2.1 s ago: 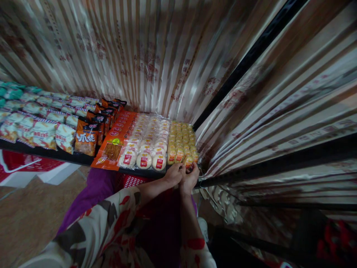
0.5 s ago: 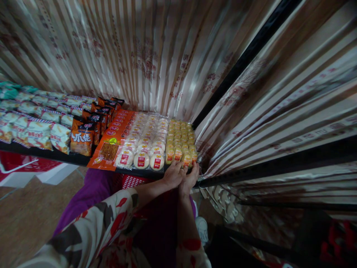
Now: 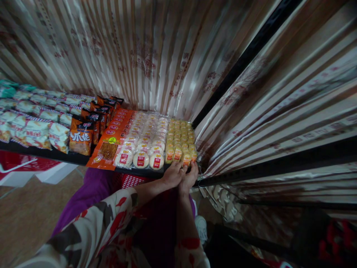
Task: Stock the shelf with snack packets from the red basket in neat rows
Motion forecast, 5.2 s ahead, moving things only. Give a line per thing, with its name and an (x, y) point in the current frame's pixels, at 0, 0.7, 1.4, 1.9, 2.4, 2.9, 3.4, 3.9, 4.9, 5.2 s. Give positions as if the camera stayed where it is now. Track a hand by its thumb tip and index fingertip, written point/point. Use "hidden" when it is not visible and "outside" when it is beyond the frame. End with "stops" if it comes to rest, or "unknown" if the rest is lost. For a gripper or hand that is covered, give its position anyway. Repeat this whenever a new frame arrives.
left hand: (183, 169)/(185, 165) (185, 171)/(190, 171) (183, 172)/(187, 171) (147, 173)/(154, 164) (139, 167)/(142, 158) (139, 166)/(142, 157) (140, 166)/(142, 157) (137, 164)/(136, 152) stops
right hand: (187, 167)/(191, 162) (187, 167)/(189, 161) (188, 170)/(190, 164) (158, 171)/(158, 163) (153, 168)/(157, 160) (152, 165)/(157, 159) (152, 164)/(157, 159) (141, 149)/(145, 141) (131, 129)/(136, 123) (131, 127)/(136, 122)

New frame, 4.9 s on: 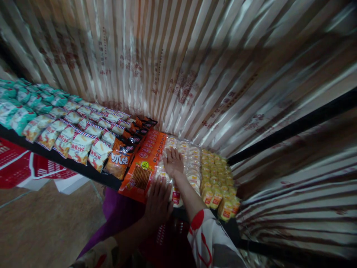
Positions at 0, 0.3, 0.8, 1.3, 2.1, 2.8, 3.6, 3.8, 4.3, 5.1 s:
left hand: (171, 202)/(172, 186) (173, 202)/(172, 186) (178, 201)/(179, 186) (178, 198)/(180, 184) (183, 198)/(185, 185) (190, 203)/(195, 190) (193, 206)/(197, 194) (193, 207)/(196, 194) (186, 216)/(190, 205) (190, 209)/(193, 194)
right hand: (164, 156)/(167, 149) (164, 155)/(167, 148) (166, 148)/(169, 142) (165, 148)/(168, 142) (177, 150)/(180, 145) (180, 148)/(182, 144) (187, 150)/(191, 146) (196, 148)/(197, 143) (202, 213)/(201, 200) (191, 215)/(193, 203)

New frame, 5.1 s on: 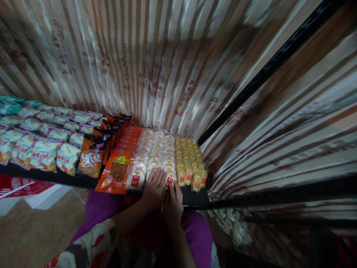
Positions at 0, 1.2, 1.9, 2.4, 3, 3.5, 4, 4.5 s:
left hand: (166, 187)/(167, 174) (156, 195)/(159, 184) (154, 194)/(159, 183) (147, 196)/(151, 182) (139, 189)/(138, 175) (140, 184)/(138, 171) (142, 174)/(137, 162) (144, 166)/(141, 156)
right hand: (168, 193)/(169, 183) (168, 193)/(169, 182) (164, 183)/(164, 174) (156, 177)/(156, 168) stops

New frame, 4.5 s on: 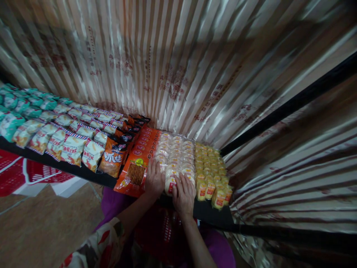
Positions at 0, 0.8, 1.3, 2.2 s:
left hand: (163, 172)/(159, 162) (166, 173)/(163, 163) (177, 204)/(180, 191) (186, 205)/(187, 190)
right hand: (175, 186)/(175, 176) (177, 187)/(177, 176) (185, 200)/(186, 186) (172, 159)/(173, 151)

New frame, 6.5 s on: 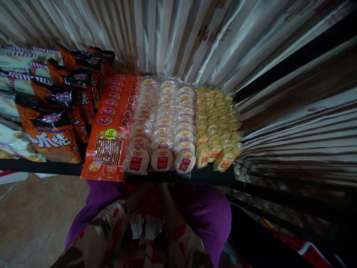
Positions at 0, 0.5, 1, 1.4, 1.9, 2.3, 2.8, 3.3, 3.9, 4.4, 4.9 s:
small yellow snack packet: hidden hidden hidden (157, 191) (157, 197) (164, 202) (178, 195) (192, 189) (206, 185) (218, 176) (219, 167)

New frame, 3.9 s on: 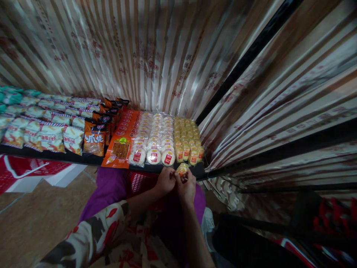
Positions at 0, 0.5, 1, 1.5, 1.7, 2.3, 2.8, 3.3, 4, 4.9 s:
small yellow snack packet: (182, 170) (189, 164) (189, 159) stops
left hand: (173, 176)/(175, 176) (179, 172)/(184, 167) (180, 169)/(184, 162) (183, 169)/(183, 161) (181, 169)/(182, 163) (179, 155)/(181, 146) (179, 155)/(182, 150) (178, 154)/(183, 150) (177, 155)/(183, 149) (185, 162)/(188, 157)
right hand: (178, 173)/(185, 168) (185, 167)/(195, 162) (186, 163)/(194, 160) (187, 162)/(193, 158) (187, 161)/(193, 158) (187, 161)/(193, 158) (187, 161)/(192, 158) (187, 161)/(188, 158) stops

